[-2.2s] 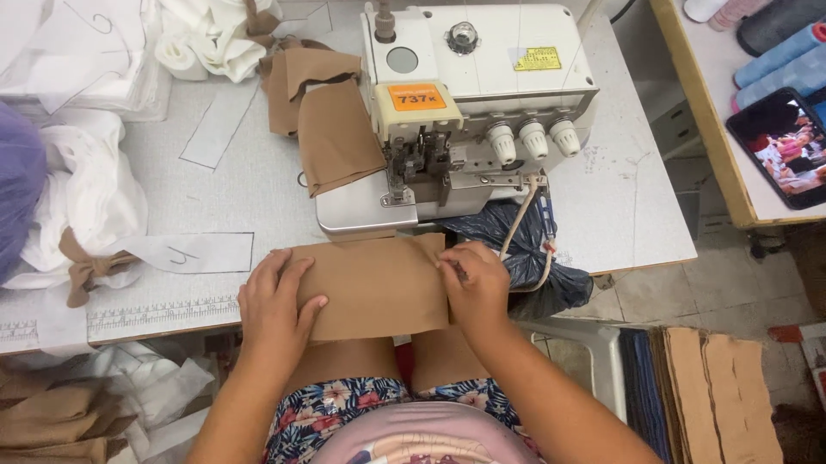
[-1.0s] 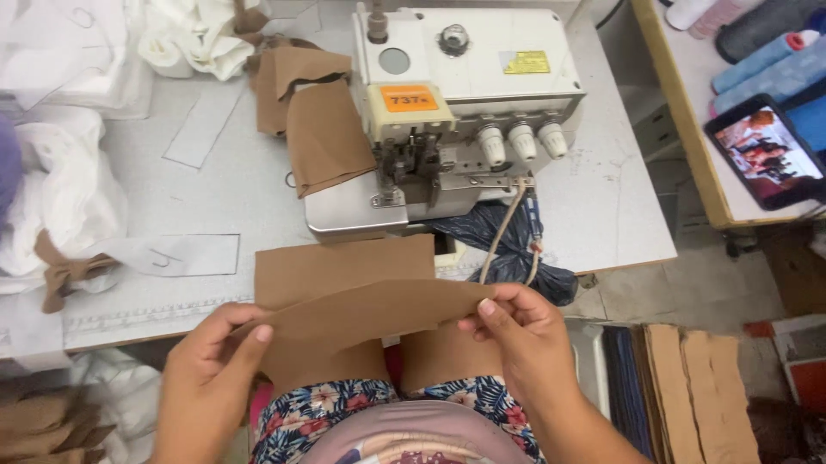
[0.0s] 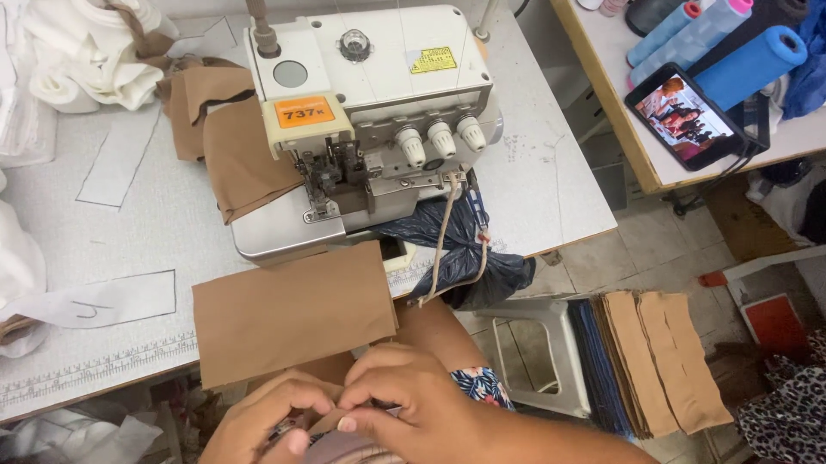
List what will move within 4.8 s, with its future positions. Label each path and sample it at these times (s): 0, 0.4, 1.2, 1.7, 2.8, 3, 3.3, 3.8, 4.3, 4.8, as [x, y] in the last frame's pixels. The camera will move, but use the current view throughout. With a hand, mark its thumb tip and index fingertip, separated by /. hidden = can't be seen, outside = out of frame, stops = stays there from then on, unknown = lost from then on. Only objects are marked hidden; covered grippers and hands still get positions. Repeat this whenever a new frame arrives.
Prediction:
tan fabric piece: [323, 406] [314, 396] [258, 438] [280, 414] [281, 386] [271, 385] [250, 326] [286, 267] [290, 255] [280, 214]
left hand: [319, 430]/[334, 417] [308, 426]/[306, 424] [287, 454]/[288, 455] [284, 419]/[279, 422] [235, 389]/[229, 391] [232, 379]/[225, 382] [256, 259]/[245, 232] [292, 243]/[293, 228] [307, 241]/[312, 219] [300, 190]/[293, 170]
right hand: [335, 418]/[338, 412] [341, 428]/[348, 419] outside/[342, 402] [318, 444]/[330, 397] [360, 387]/[356, 349] [343, 398]/[350, 388] [319, 360]/[300, 357] [328, 308]/[324, 307] [340, 293]/[334, 290] [324, 235]/[321, 226]

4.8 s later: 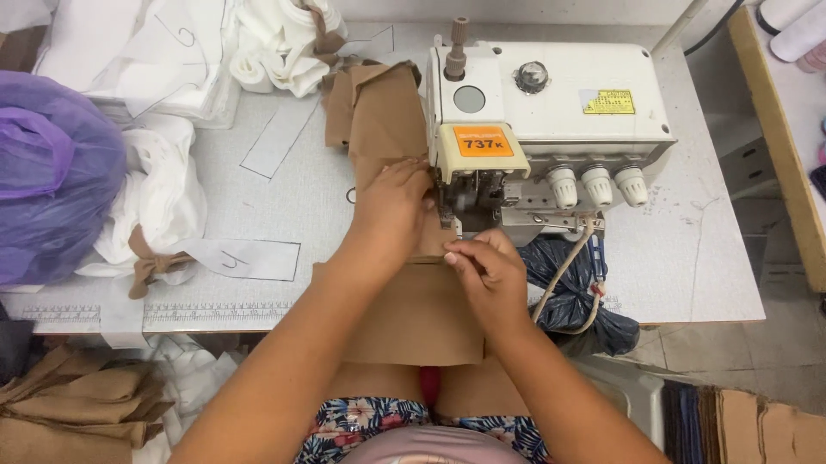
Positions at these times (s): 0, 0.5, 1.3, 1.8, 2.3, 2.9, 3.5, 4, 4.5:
tan fabric piece: [419, 226] [410, 141] [389, 159] stops
tan fabric piece: [410, 316] [401, 312] [386, 343] [411, 361] [422, 404] [414, 423] [406, 436] [412, 429] [405, 413]
left hand: [432, 202]/[430, 181] [410, 128]/[410, 108] [310, 300]/[323, 284] [351, 394]/[377, 375] [407, 433]/[439, 414] [446, 418]/[432, 411] [435, 408]/[426, 402] [401, 404]/[380, 408] [384, 393]/[371, 394]
right hand: [449, 252]/[448, 244] [469, 295]/[492, 294] [475, 362]/[469, 354] [503, 342]/[501, 337] [478, 386]/[468, 377] [451, 409]/[437, 398] [446, 426]/[425, 409] [445, 408]/[438, 376] [451, 390]/[451, 359]

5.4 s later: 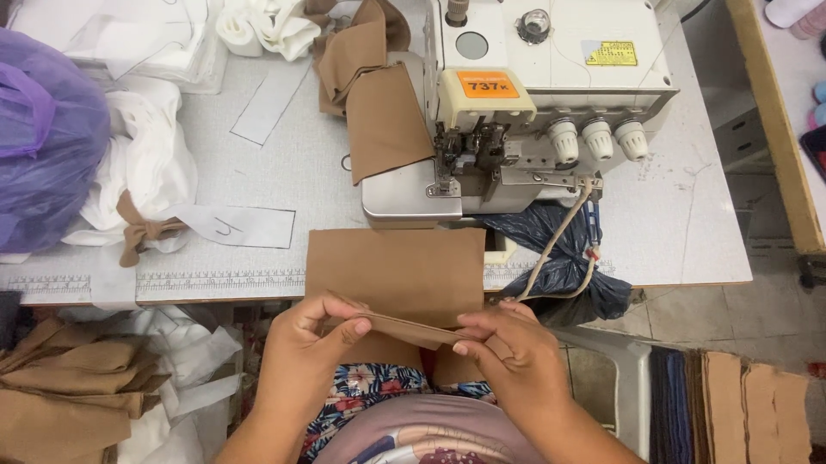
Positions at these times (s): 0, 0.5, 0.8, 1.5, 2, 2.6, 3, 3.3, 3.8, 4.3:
tan fabric piece: [387, 121] [387, 121] [387, 121] [387, 121] [387, 121] [387, 121] [387, 121] [387, 121] [352, 59] [337, 64]
tan fabric piece: [410, 330] [408, 330] [397, 328] [422, 227] [415, 228] [411, 225] [413, 223] [418, 194] [409, 135] [381, 127]
left hand: [371, 321]/[362, 322] [366, 319]/[355, 319] [353, 303]/[353, 303] [424, 177]/[418, 192] [439, 223]/[444, 193] [436, 222]/[439, 193] [430, 218]/[436, 187] [429, 179]/[432, 156] [414, 107]/[416, 87] [340, 195]/[335, 166]
right hand: [456, 342]/[460, 321] [463, 339]/[475, 356] [459, 342]/[453, 353] [437, 275]/[431, 272] [448, 276]/[444, 271] [446, 272]/[441, 269] [448, 272]/[441, 269] [446, 230]/[442, 225] [462, 251]/[478, 236] [469, 256]/[479, 259]

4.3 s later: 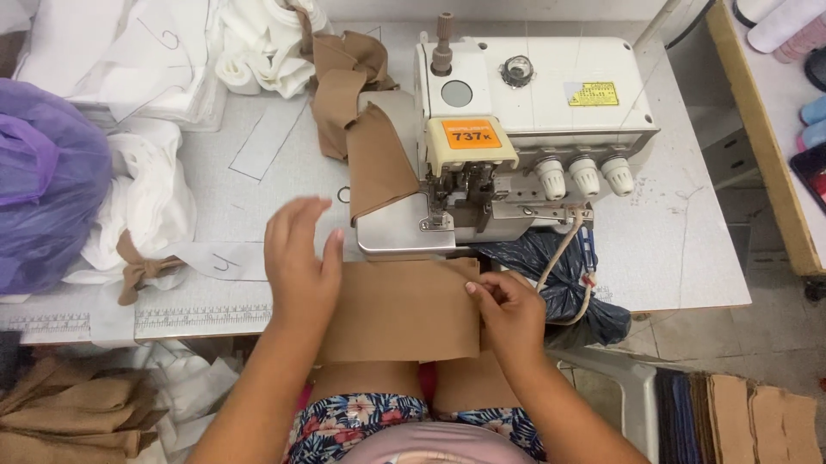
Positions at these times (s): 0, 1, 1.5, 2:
tan fabric piece: [398, 311] [392, 316] [344, 415] [392, 423]
left hand: [338, 231]/[332, 203] [308, 285]/[313, 283] [317, 324]/[301, 330] [419, 379]/[418, 398]
right hand: [467, 285]/[477, 288] [485, 308]/[488, 303] outside [413, 432]/[414, 432]

